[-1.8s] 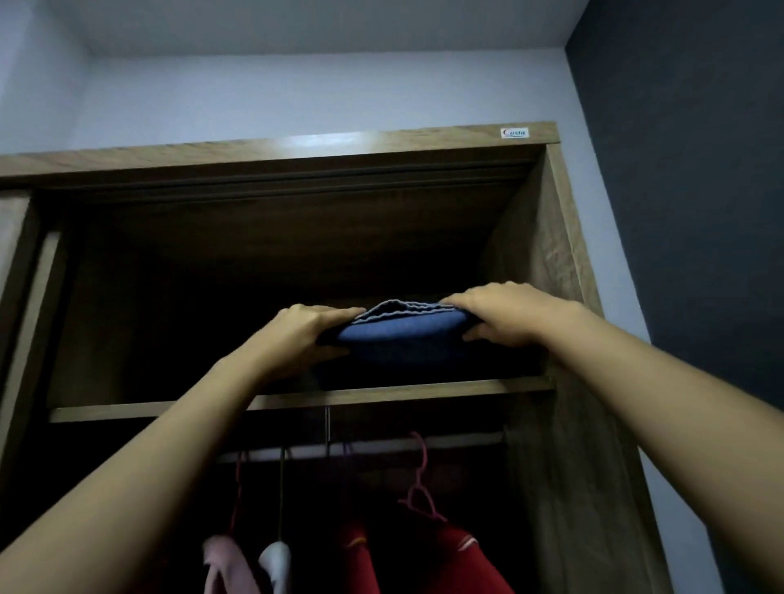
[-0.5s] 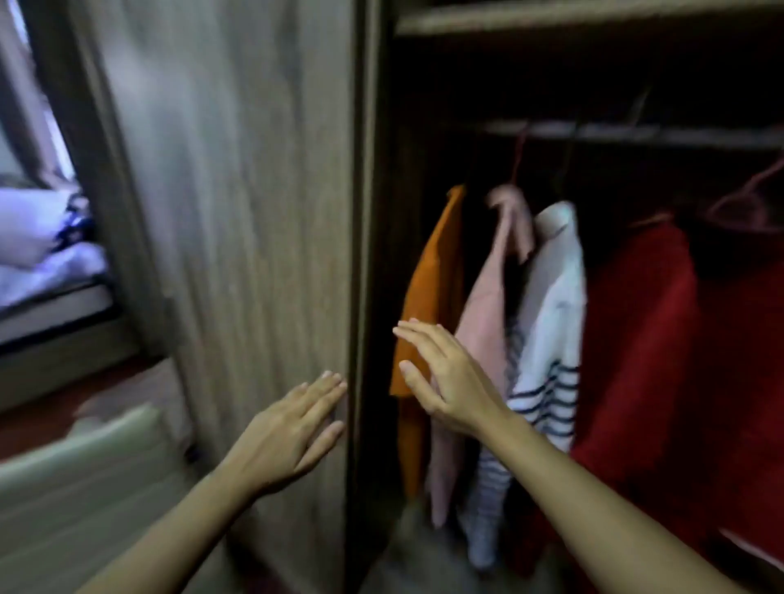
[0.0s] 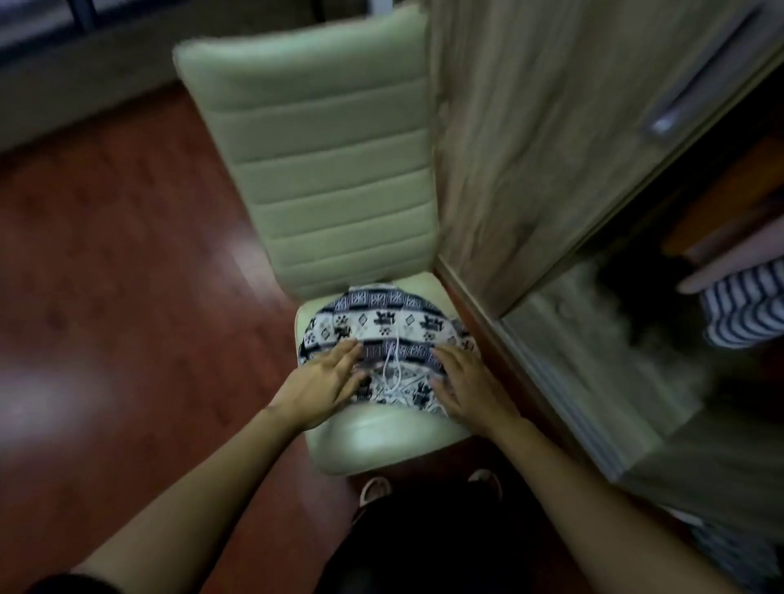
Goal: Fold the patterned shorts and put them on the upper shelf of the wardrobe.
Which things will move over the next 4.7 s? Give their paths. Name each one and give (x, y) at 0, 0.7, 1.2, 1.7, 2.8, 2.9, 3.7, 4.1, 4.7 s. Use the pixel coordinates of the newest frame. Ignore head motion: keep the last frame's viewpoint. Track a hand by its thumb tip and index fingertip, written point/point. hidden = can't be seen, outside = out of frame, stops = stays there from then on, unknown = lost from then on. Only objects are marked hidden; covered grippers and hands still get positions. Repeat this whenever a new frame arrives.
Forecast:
black and white patterned shorts: (386, 340) (389, 340) (385, 359) (367, 296) (403, 183) (406, 186) (390, 229) (344, 121) (333, 339)
left hand: (368, 373)/(361, 337) (350, 415)/(352, 390) (340, 406)/(333, 399) (241, 181)/(221, 143) outside outside outside unknown
right hand: (427, 372)/(432, 349) (414, 412)/(410, 380) (437, 400)/(417, 396) (482, 188)/(451, 186) outside outside outside (461, 224)/(456, 190) (474, 301)/(477, 303)

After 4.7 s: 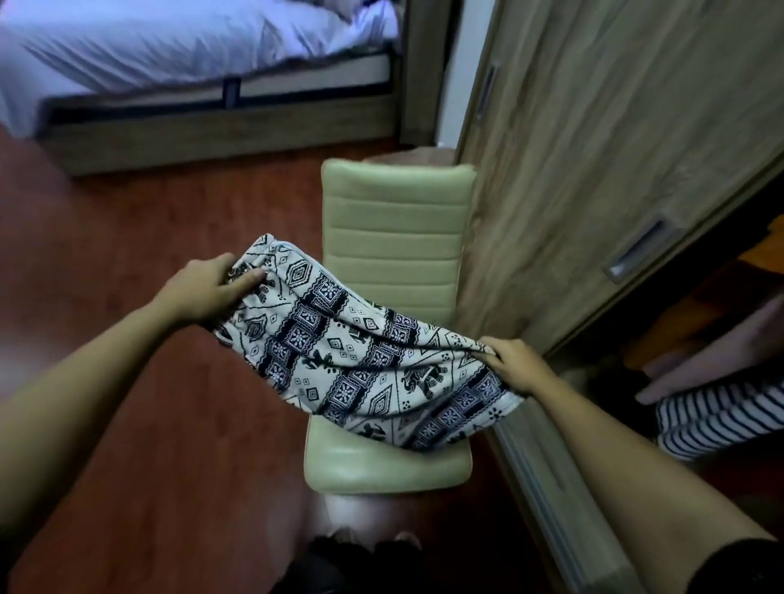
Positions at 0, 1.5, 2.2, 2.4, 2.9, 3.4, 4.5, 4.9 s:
black and white patterned shorts: (361, 361) (382, 406) stops
left hand: (268, 278)/(240, 292) (366, 389)/(351, 380) (384, 408)/(373, 382) stops
right hand: (470, 351)/(472, 355) (401, 435)/(420, 402) (408, 393)/(416, 372) (423, 370)/(432, 366) (429, 358)/(435, 361) (427, 363)/(437, 367) (418, 403)/(420, 397) (421, 430)/(441, 408)

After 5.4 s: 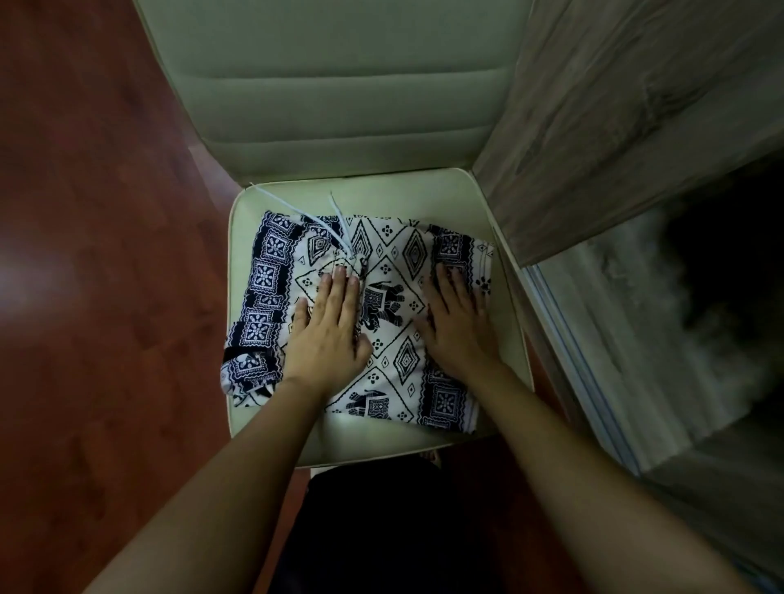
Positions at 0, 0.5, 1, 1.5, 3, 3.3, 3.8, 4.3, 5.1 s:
black and white patterned shorts: (370, 321) (368, 324) (356, 322) (369, 333) (380, 313) outside hidden hidden hidden
left hand: (369, 327)/(347, 274) (295, 297)/(228, 262) (313, 231)/(312, 203) (382, 395)/(392, 360) (319, 320)/(294, 316) outside unknown
right hand: (417, 313)/(430, 271) (430, 310)/(447, 278) (434, 331)/(427, 355) (500, 306)/(432, 328) (440, 315)/(464, 297) outside/(732, 20) unknown

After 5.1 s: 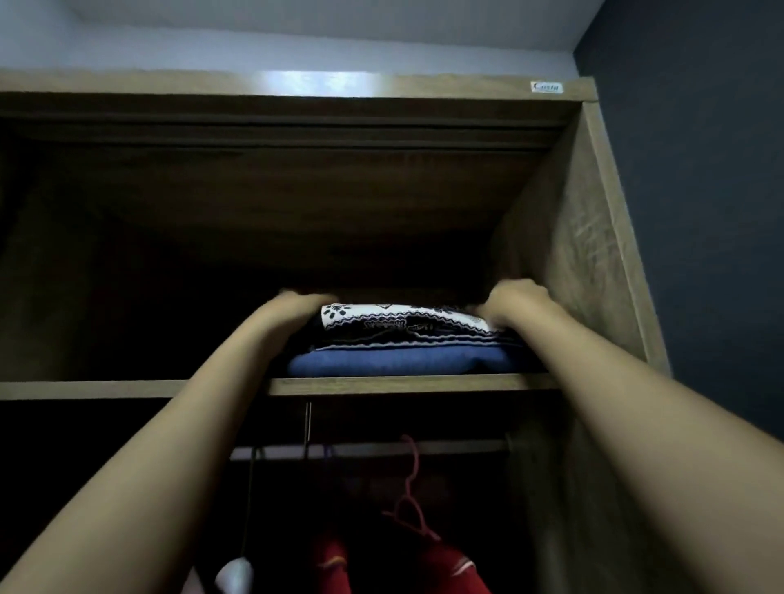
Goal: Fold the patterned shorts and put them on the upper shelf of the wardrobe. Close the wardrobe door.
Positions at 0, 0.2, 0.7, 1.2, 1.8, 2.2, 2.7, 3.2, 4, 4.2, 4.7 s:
black and white patterned shorts: (404, 323) (401, 321) (404, 323) (379, 322) hidden hidden hidden hidden hidden hidden hidden
left hand: (349, 299)/(328, 309) (334, 295)/(310, 298) (349, 288)/(333, 312) (63, 496)/(112, 406) outside outside outside outside outside outside outside
right hand: (469, 313)/(504, 297) (483, 297)/(497, 274) (476, 298)/(501, 308) (138, 567)/(187, 491) unknown

